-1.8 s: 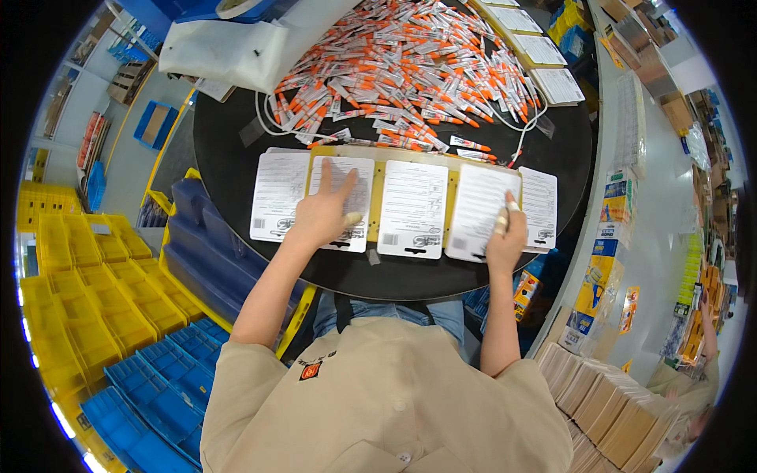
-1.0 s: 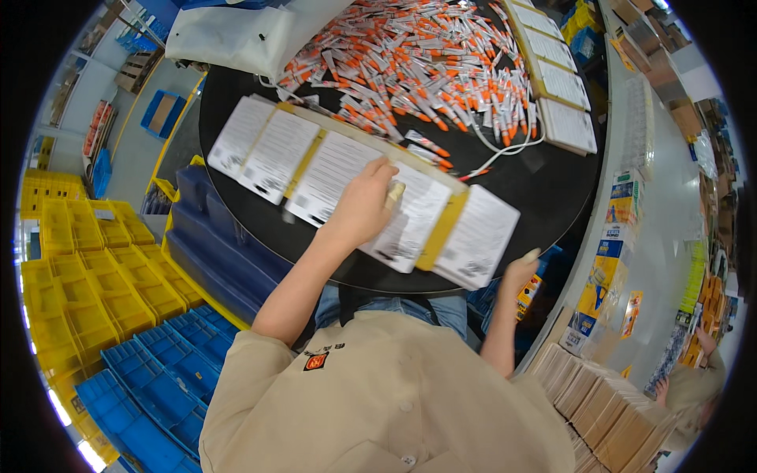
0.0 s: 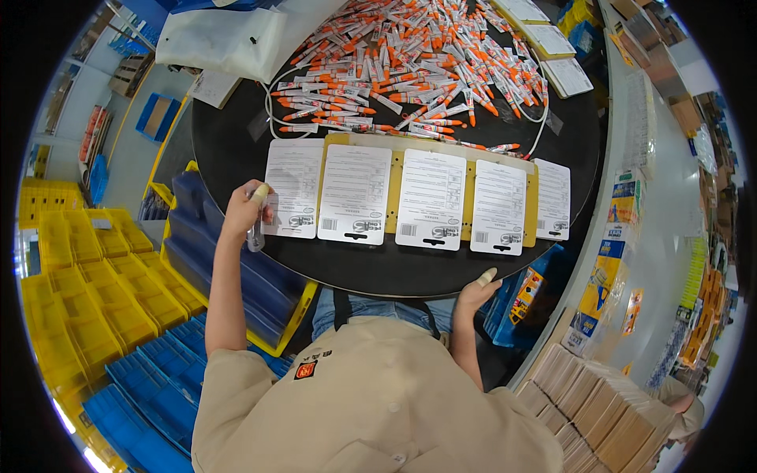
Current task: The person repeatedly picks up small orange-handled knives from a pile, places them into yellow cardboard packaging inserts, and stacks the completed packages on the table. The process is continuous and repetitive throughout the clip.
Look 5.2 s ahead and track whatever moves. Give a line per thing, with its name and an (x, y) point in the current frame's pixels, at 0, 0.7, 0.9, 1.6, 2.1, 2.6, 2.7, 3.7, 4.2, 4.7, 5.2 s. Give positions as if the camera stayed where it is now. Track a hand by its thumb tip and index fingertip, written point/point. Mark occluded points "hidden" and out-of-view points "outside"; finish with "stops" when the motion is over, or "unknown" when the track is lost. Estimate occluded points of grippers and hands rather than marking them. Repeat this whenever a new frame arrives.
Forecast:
white printed backing card: (354, 194) (361, 175) (498, 122) hidden hidden hidden hidden hidden hidden hidden hidden
white printed backing card: (431, 199) (352, 198) (508, 131) hidden hidden hidden hidden hidden hidden hidden hidden
white printed backing card: (499, 208) (348, 226) (527, 142) hidden hidden hidden hidden hidden hidden hidden hidden
white printed backing card: hidden hidden hidden hidden hidden hidden hidden hidden hidden (552, 205) (471, 203)
orange-capped tube: hidden hidden hidden (531, 86) (577, 182) (530, 195) (512, 198) (510, 204) (509, 207) (509, 207) hidden
orange-capped tube: hidden hidden hidden hidden hidden hidden hidden (470, 94) (444, 194) stops
clear plastic blister: (258, 222) (308, 201) (494, 227) (502, 212) (505, 210) (509, 205) (509, 205) (509, 205) (509, 205) (509, 205) hidden
clear plastic blister: hidden hidden hidden hidden hidden (486, 196) (466, 194) (443, 192) (443, 192) (443, 192) hidden
left hand: (266, 186)/(271, 195) (335, 205)/(328, 178) (483, 245)/(498, 224) (513, 209)/(504, 194) (510, 197)/(497, 188) (501, 192)/(489, 177) (476, 181)/(466, 173) (382, 175)/(357, 161) (373, 123)/(366, 110) (370, 169)/(366, 151) (276, 172)/(258, 161)
right hand: (490, 269)/(501, 272) (372, 247)/(360, 241) (518, 169)/(518, 167) (529, 89)/(531, 84) (569, 180)/(570, 174) (522, 194)/(524, 182) (518, 198)/(513, 182) (462, 97)/(474, 98) (437, 183)/(452, 165) (555, 204)/(571, 198) (528, 199)/(535, 194)

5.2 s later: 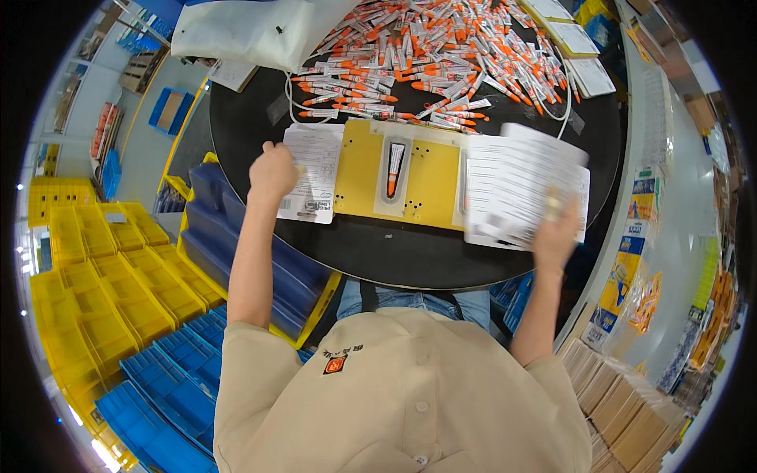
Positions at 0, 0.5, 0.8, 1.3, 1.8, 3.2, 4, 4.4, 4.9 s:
yellow three-slot jig: hidden hidden hidden (562, 38) (572, 152) (444, 188) stops
yellow three-slot jig: (444, 177) (444, 177) (444, 177) (377, 160) (247, 94) hidden hidden hidden hidden
white printed backing card: hidden hidden hidden hidden (552, 184) (376, 164) hidden hidden hidden
white printed backing card: hidden hidden hidden hidden (579, 152) (355, 190) hidden hidden hidden
white printed backing card: hidden hidden hidden hidden (597, 128) (359, 221) hidden hidden hidden
white printed backing card: (309, 173) (362, 176) (367, 186) (311, 132) hidden hidden hidden hidden hidden
white printed backing card: (503, 195) (447, 190) (447, 190) (447, 190) (447, 190) hidden hidden hidden hidden
white printed backing card: (538, 183) (520, 205) (510, 211) (510, 211) (510, 211) hidden hidden hidden hidden
orange-capped tube: hidden hidden hidden hidden hidden hidden (519, 95) (546, 176) (523, 203)
clear plastic blister: hidden hidden hidden hidden (256, 221) (304, 208) (520, 202) stops
left hand: (299, 162)/(280, 151) (360, 172)/(345, 137) (377, 204)/(381, 155) (255, 238)/(250, 232) (265, 224)/(252, 219) (306, 202)/(287, 160) (514, 199)/(493, 179) (468, 182)/(450, 162) (411, 172)/(405, 156)
right hand: (556, 192)/(562, 188) (532, 205)/(546, 184) (572, 187)/(582, 180) (565, 245)/(552, 252) (588, 227)/(592, 225) (382, 235)/(363, 224) (504, 95)/(506, 88) (546, 172)/(548, 162) (486, 108)/(493, 107)

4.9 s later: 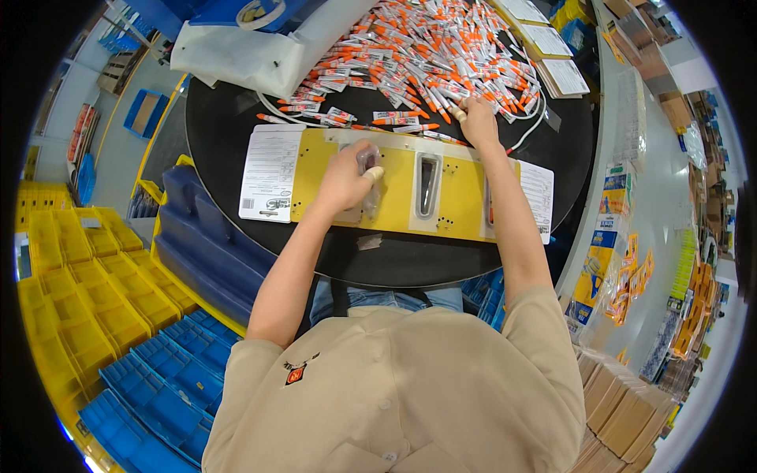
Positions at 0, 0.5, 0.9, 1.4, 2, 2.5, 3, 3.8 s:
yellow three-slot jig: (414, 186) (414, 186) (414, 186) (414, 186) (414, 186) (414, 186) (405, 197) (263, 139)
white printed backing card: hidden hidden hidden (269, 173) (269, 173) (268, 174) (332, 191) (223, 82)
white printed backing card: hidden hidden hidden (536, 203) (516, 206) (404, 201) stops
white printed backing card: hidden hidden hidden hidden (546, 197) (480, 200) (474, 205) (271, 169)
orange-capped tube: (457, 109) (434, 179) (426, 185) (426, 185) (426, 185) hidden hidden hidden
clear plastic blister: (370, 180) (348, 178) (350, 178) (350, 178) (350, 178) (350, 178) hidden hidden
left hand: (380, 171)/(375, 156) (344, 155)/(328, 151) (328, 79)/(328, 75) (358, 185)/(346, 156) (359, 179)/(352, 137) (264, 164)/(239, 154) (337, 203)/(337, 159) (303, 139)/(300, 114)
right hand: (456, 109)/(463, 108) (424, 170)/(440, 152) (457, 175)/(464, 162) (545, 201)/(556, 192) (562, 207)/(562, 204) (497, 205)/(508, 185) (566, 183)/(579, 185) (448, 281)/(431, 291)

